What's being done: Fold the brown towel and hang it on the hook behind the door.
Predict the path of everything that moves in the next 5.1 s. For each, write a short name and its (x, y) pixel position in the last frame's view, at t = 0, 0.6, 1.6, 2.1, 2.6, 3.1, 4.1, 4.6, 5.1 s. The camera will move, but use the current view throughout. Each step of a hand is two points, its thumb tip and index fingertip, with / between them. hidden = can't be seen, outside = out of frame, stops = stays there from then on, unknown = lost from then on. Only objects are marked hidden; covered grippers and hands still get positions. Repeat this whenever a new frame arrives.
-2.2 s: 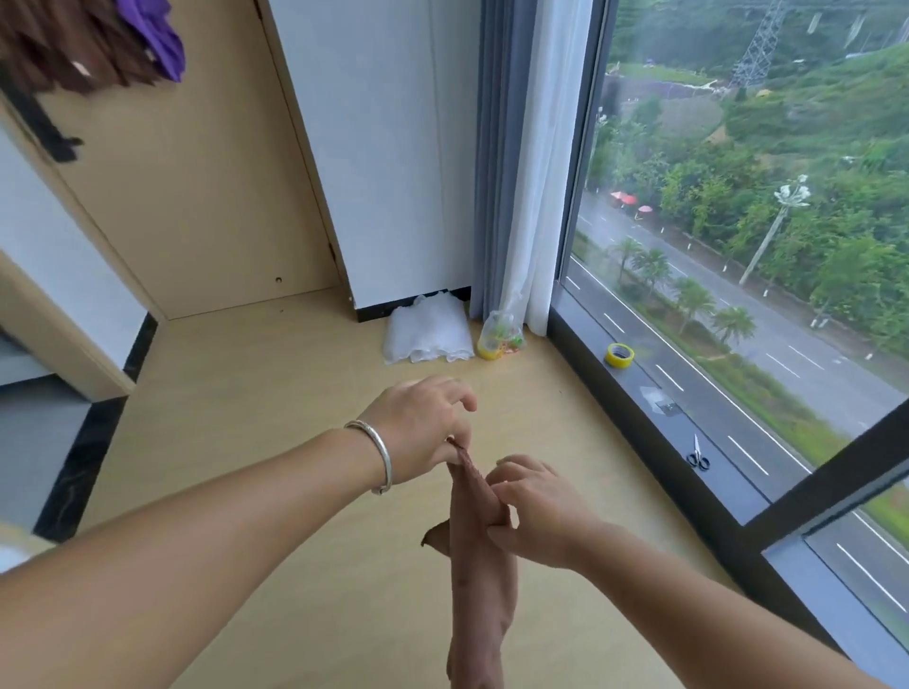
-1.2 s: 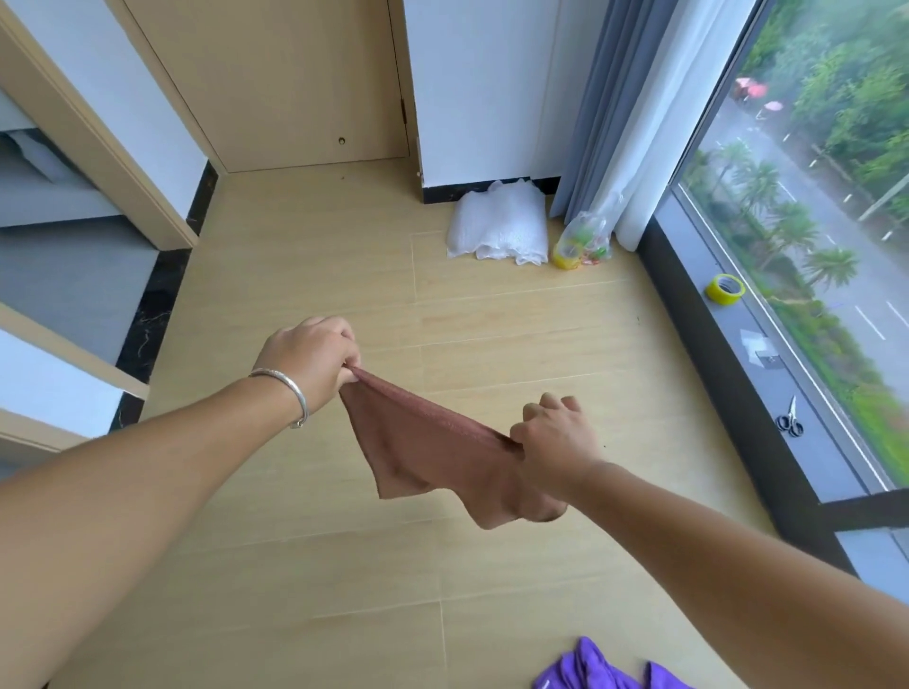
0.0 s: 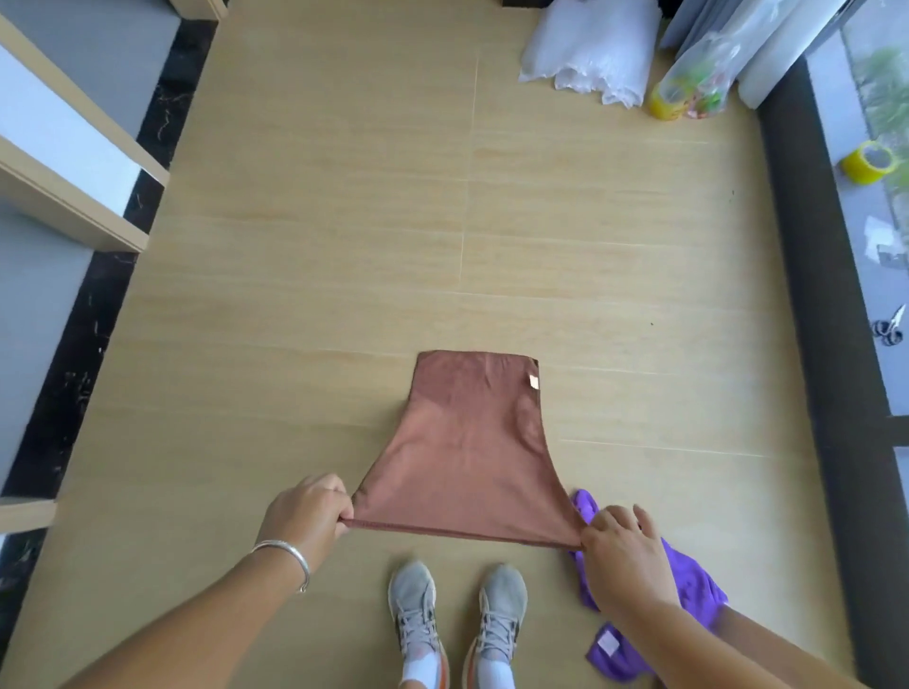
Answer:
brown towel: (469, 455) (467, 466) (467, 455) (469, 407) (469, 405) (465, 410) hidden hidden hidden
left hand: (350, 521)/(347, 519) (398, 445)/(399, 446) (441, 472)/(449, 442) (439, 453)/(451, 426) (407, 455)/(419, 443) (402, 417)/(415, 391) unknown
right hand: (616, 595)/(600, 574) (544, 457)/(545, 456) (485, 474)/(484, 443) (479, 458)/(472, 428) (495, 471)/(488, 456) (519, 432)/(518, 411) unknown

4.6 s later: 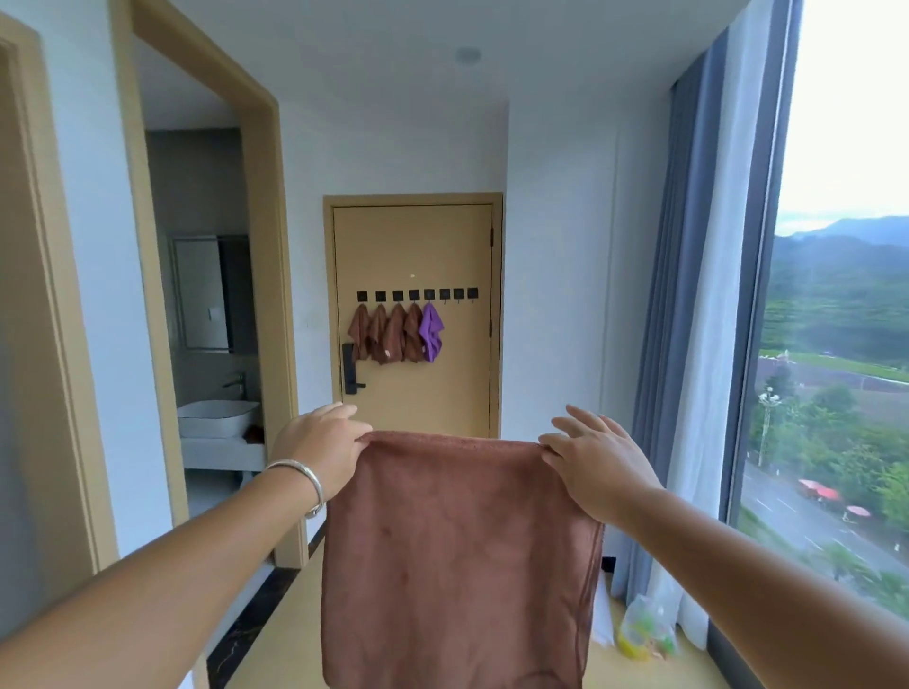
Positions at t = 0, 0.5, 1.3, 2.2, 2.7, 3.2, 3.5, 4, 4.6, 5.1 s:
brown towel: (459, 561) (439, 520) (464, 414) (434, 376) (435, 363) (441, 348) (440, 340) (439, 327) stops
left hand: (365, 430)/(375, 433) (349, 398)/(356, 410) (406, 350)/(406, 360) (399, 334)/(398, 341) (405, 324)/(404, 330) (414, 319)/(413, 323) (418, 312)/(417, 315) (415, 308)/(423, 306) (425, 299)/(437, 294) (428, 304)/(437, 302)
right hand: (544, 446)/(535, 435) (515, 403)/(512, 397) (507, 353)/(505, 355) (466, 336)/(468, 338) (459, 325)/(461, 327) (461, 318)/(462, 320) (460, 312)/(463, 314) (459, 305)/(459, 308) (460, 299)/(450, 298) (453, 300)/(450, 302)

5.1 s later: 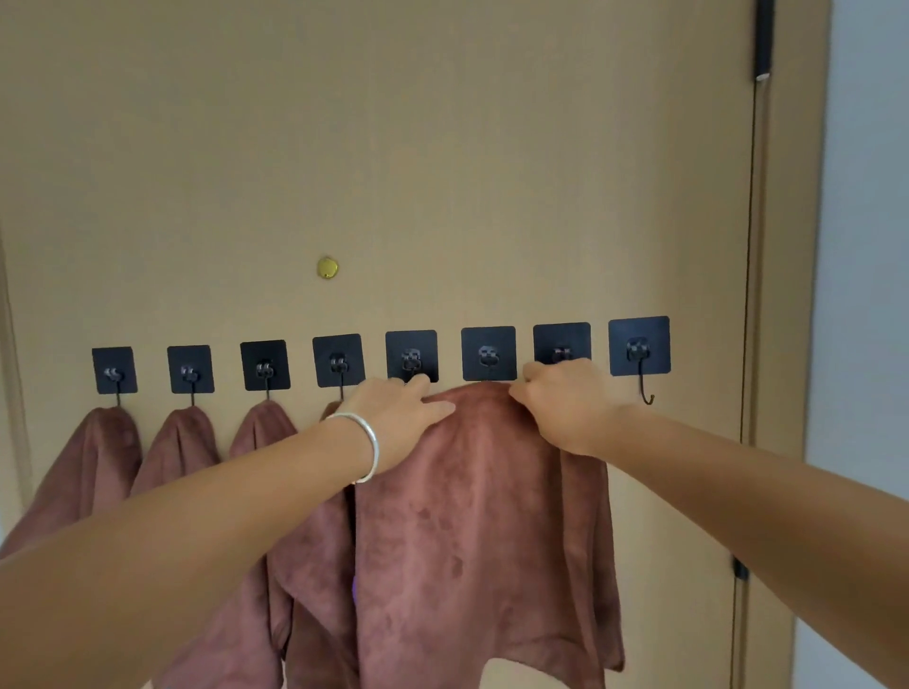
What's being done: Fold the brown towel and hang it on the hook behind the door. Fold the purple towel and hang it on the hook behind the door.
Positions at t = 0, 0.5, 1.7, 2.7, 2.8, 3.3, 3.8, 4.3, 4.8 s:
brown towel: (483, 533) (494, 544) (516, 584) hidden hidden hidden hidden hidden hidden
left hand: (408, 412)/(454, 397) (465, 477)/(486, 446) (583, 476)/(572, 406) unknown
right hand: (541, 392)/(525, 396) (537, 471)/(520, 434) (641, 481)/(642, 405) unknown

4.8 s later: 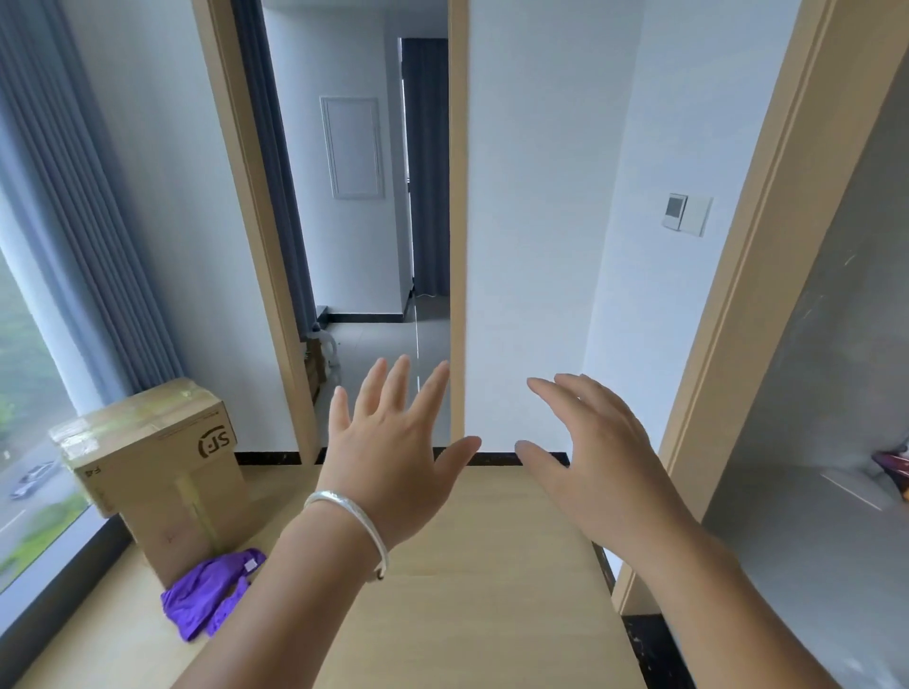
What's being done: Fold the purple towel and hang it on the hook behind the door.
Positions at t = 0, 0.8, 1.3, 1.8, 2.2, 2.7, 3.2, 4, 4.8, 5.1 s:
purple towel: (227, 605) (227, 605) (227, 605) (227, 605) (227, 605) (227, 605) (227, 605) (227, 605) (227, 608) (212, 580)
left hand: (476, 429)/(443, 348) (490, 273)/(473, 240) (419, 238)/(404, 215) (307, 253)/(283, 236) (233, 258)/(198, 244) (172, 296)/(130, 287) (110, 395)/(64, 403) (239, 601)/(232, 617) (253, 600)/(253, 598) (202, 574)/(201, 572)
right hand: (521, 435)/(529, 371) (514, 278)/(519, 252) (437, 237)/(438, 219) (323, 251)/(316, 236) (249, 253)/(233, 238) (188, 289)/(165, 278) (138, 380)/(111, 378) (234, 578)/(222, 586) (261, 585)/(244, 594) (221, 570)/(205, 572)

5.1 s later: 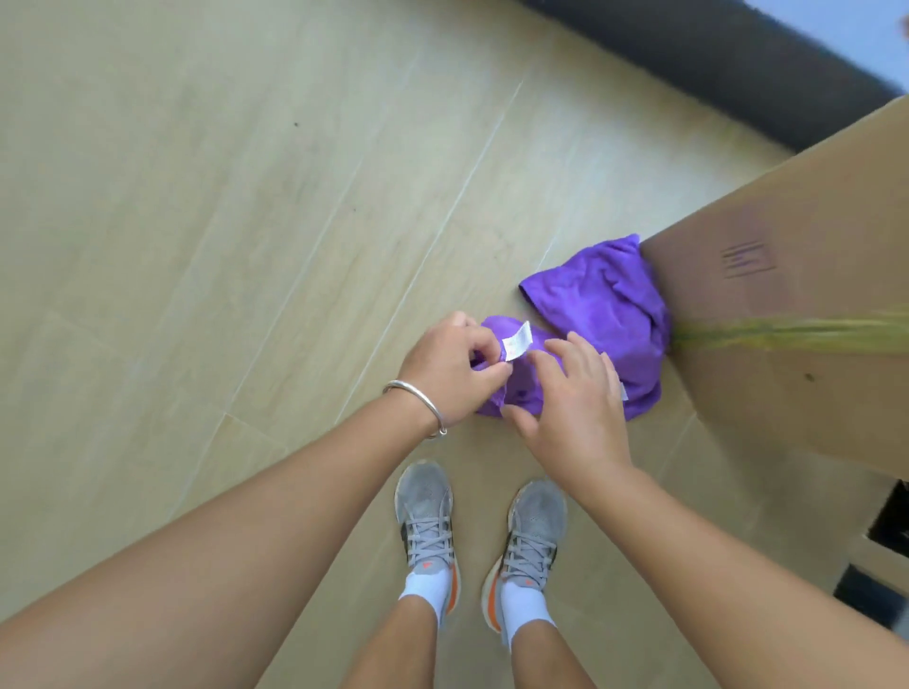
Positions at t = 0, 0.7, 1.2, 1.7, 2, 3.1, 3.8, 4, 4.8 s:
purple towel: (514, 372) (407, 186) (326, 158) hidden hidden hidden hidden hidden hidden
left hand: (509, 366)/(498, 371) outside outside unknown
right hand: (508, 407)/(532, 363) (465, 201)/(536, 115) outside unknown

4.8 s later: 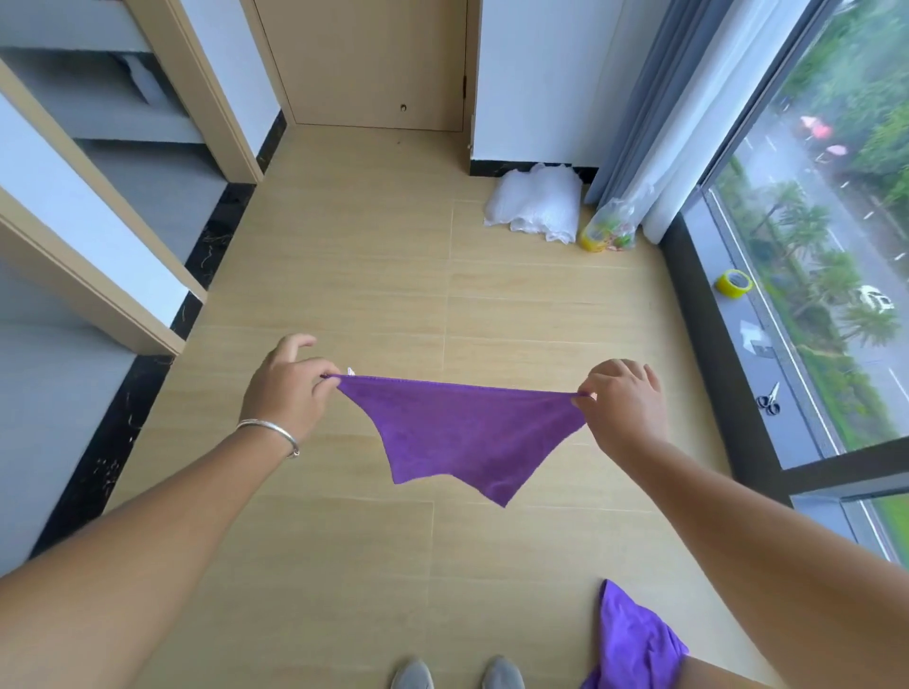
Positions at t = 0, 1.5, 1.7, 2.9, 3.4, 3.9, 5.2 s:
purple towel: (462, 429) (464, 549) (466, 543) (461, 510) (461, 503) (447, 527) outside
left hand: (329, 382)/(335, 384) (402, 516)/(402, 516) (409, 484)/(411, 487) (428, 566)/(436, 536) (407, 552)/(420, 534) (397, 510)/(399, 485) unknown
right hand: (578, 391)/(577, 396) (527, 529)/(527, 526) (519, 488)/(518, 487) (485, 566)/(476, 541) (502, 566)/(494, 551) (514, 510)/(508, 489) unknown

